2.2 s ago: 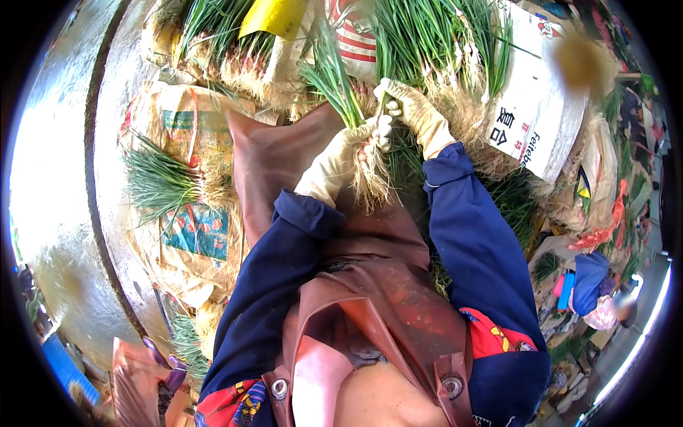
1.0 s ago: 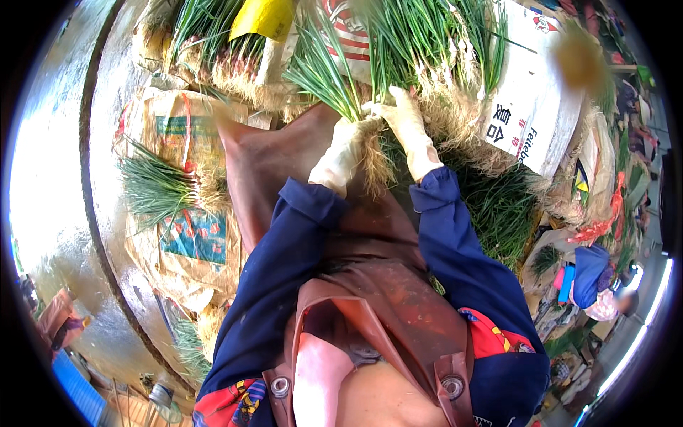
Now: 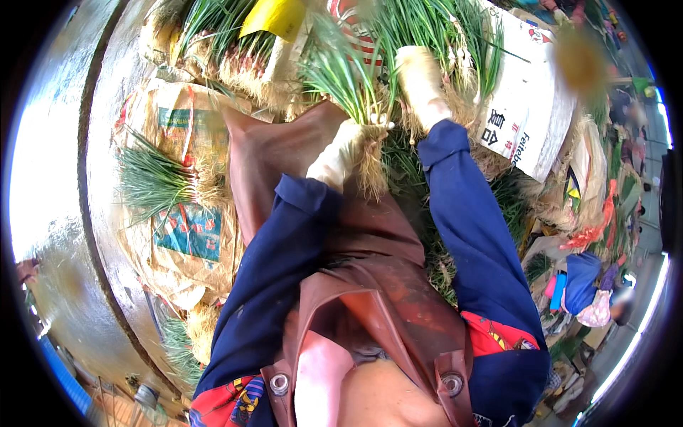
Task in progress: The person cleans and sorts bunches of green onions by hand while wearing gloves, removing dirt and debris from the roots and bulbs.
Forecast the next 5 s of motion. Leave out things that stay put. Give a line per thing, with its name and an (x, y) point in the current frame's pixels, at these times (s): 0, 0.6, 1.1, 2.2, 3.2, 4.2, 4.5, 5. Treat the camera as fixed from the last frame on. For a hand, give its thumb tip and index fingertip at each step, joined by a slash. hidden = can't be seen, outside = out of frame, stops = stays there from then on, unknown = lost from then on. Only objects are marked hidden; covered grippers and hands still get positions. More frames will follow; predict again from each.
bunch of green onions: (360, 110) (358, 109) (350, 108) (341, 102) (355, 104) (350, 104) (360, 105) (364, 110)
left hand: (381, 123)/(384, 118) (377, 120)/(381, 119) (370, 118)/(371, 106) (363, 110)/(368, 101) (381, 114)/(387, 113) (361, 115)/(374, 109) (384, 113)/(392, 111) (391, 125)/(393, 124)
right hand: (401, 62)/(396, 63) (387, 89)/(379, 97) (409, 164)/(416, 153) (419, 95)/(423, 101) (385, 90)/(382, 93) (413, 81)/(421, 84) (393, 122)/(398, 124) (391, 101)/(403, 108)

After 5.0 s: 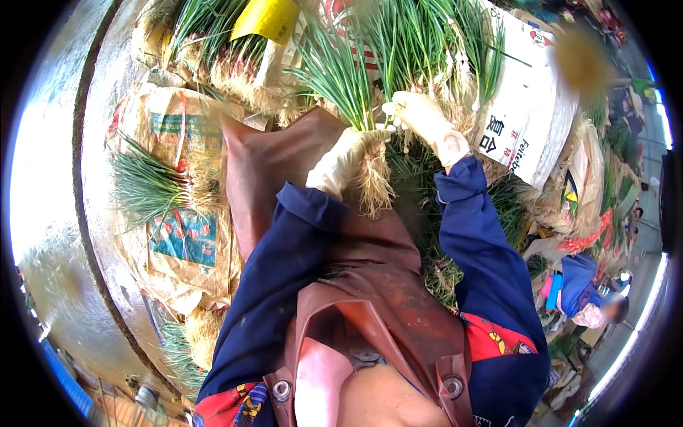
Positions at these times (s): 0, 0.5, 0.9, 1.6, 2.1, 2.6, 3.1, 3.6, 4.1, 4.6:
bunch of green onions: (359, 117) (337, 123) (342, 114) (349, 114) (345, 116) (352, 114) (353, 115) (356, 119) (348, 116) (351, 115)
left hand: (386, 133)/(388, 132) (354, 135)/(366, 126) (359, 122)/(369, 115) (365, 128)/(376, 123) (363, 121)/(370, 112) (372, 116)/(381, 114) (374, 114)/(382, 113) (381, 128)/(386, 121) (371, 128)/(377, 112) (371, 121)/(379, 114)
right hand: (387, 108)/(398, 114) (410, 118)/(409, 122) (417, 101)/(425, 98) (382, 106)/(376, 108) (415, 96)/(417, 92) (409, 111)/(414, 107) (409, 106)/(420, 107) (493, 121)/(483, 116) (477, 109)/(458, 116) (417, 102)/(419, 104)

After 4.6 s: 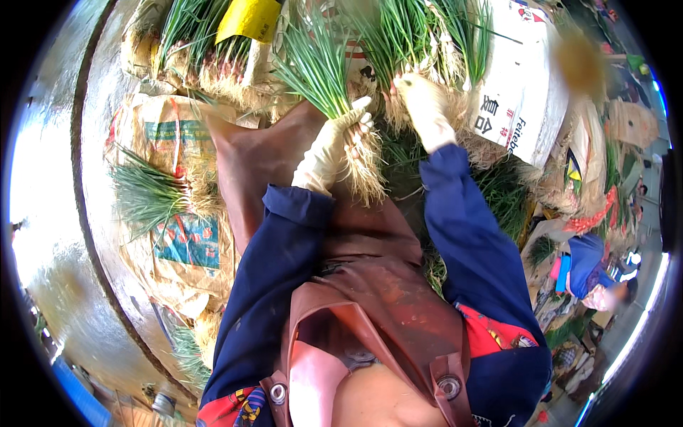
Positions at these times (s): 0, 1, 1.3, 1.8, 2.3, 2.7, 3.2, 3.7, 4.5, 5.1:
left hand: (358, 110)/(366, 103) (355, 111)/(364, 106) (362, 116)/(368, 116) (343, 119)/(358, 112) (344, 120)/(353, 115) (365, 115)/(370, 114) (366, 118)/(374, 118) (344, 117)/(355, 108) (353, 118)/(361, 111) (358, 126)/(363, 110)
right hand: (404, 88)/(407, 90) (390, 96)/(399, 97) (378, 112)/(376, 113) (356, 86)/(355, 91) (394, 126)/(407, 126) (383, 128)/(389, 123) (379, 87)/(382, 94) (391, 131)/(409, 128) (369, 88)/(356, 111) (395, 121)/(398, 122)

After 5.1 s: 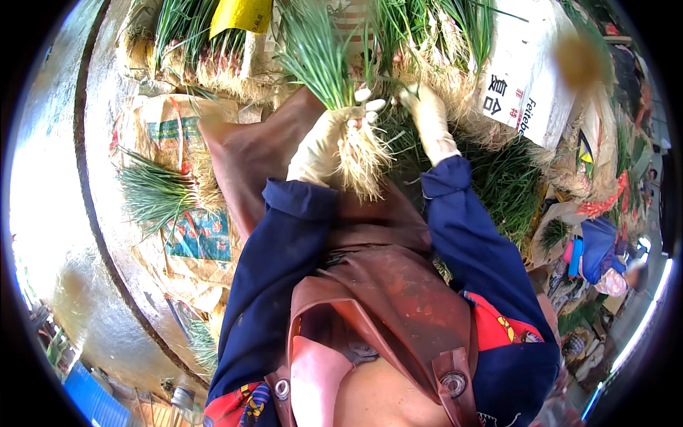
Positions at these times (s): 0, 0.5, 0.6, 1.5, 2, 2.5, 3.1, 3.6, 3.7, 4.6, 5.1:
bunch of green onions: (339, 100) (340, 99) (345, 99) (351, 95) (349, 98) (330, 107) (302, 86) (334, 87) (334, 90) (310, 102) (324, 92)
left hand: (363, 111)/(368, 93) (362, 105)/(369, 97) (370, 107)/(378, 101) (373, 105)/(382, 101) (376, 110)/(379, 110) (337, 121)/(357, 110) (324, 84)/(334, 76) (365, 93)/(369, 91) (363, 98)/(366, 96) (332, 108)/(336, 100) (350, 105)/(352, 97)
right hand: (403, 103)/(407, 104) (388, 113)/(396, 110) (383, 124)/(388, 116) (390, 118)/(393, 113) (389, 67)/(372, 75) (411, 110)/(418, 117) (374, 43)/(389, 45) (363, 79)/(358, 79) (358, 74)/(361, 78) (373, 74)/(371, 77) (380, 58)/(367, 55)

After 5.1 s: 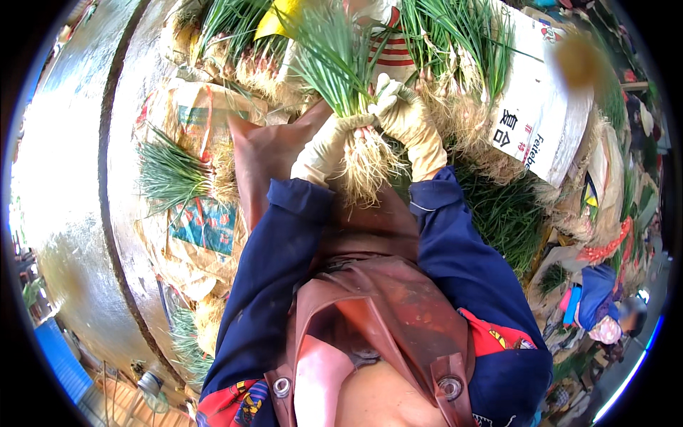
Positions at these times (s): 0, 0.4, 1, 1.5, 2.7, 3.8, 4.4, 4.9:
bunch of green onions: (349, 105) (346, 105) (353, 104) (332, 91) (355, 94) (359, 98) (349, 106) (355, 101)
left hand: (370, 119)/(373, 113) (368, 113)/(373, 113) (376, 111)/(383, 111) (353, 95)/(357, 92) (378, 101)/(389, 97) (375, 111)/(382, 109) (365, 119)/(373, 117) (365, 111)/(375, 107)
right hand: (402, 81)/(391, 77) (385, 67)/(383, 69) (384, 123)/(376, 120) (429, 160)/(427, 148) (401, 104)/(404, 102) (383, 77)/(378, 87) (410, 105)/(417, 104) (415, 70)/(416, 71)

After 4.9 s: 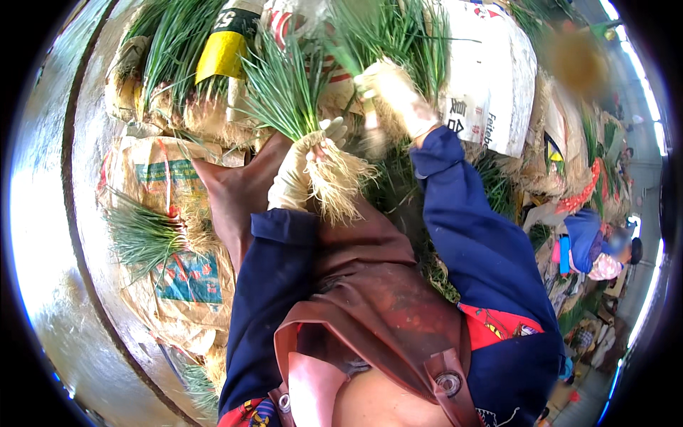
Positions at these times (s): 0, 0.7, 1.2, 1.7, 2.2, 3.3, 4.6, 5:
bunch of green onions: (304, 126) (298, 134) (318, 131) (312, 132) (318, 128) (315, 133) (336, 154) (345, 166)
left hand: (316, 134)/(325, 128) (316, 143)/(324, 135) (329, 139)/(340, 130) (324, 135)/(336, 131) (329, 134)/(343, 128) (325, 137)/(340, 128) (363, 176)/(368, 168) (374, 216)/(378, 202)
right hand: (357, 81)/(358, 82) (421, 98)/(424, 104) (359, 111)/(356, 114) (413, 106)/(417, 104) (413, 82)/(421, 88) (406, 121)/(418, 127) (395, 116)/(395, 110) (396, 92)/(385, 62)

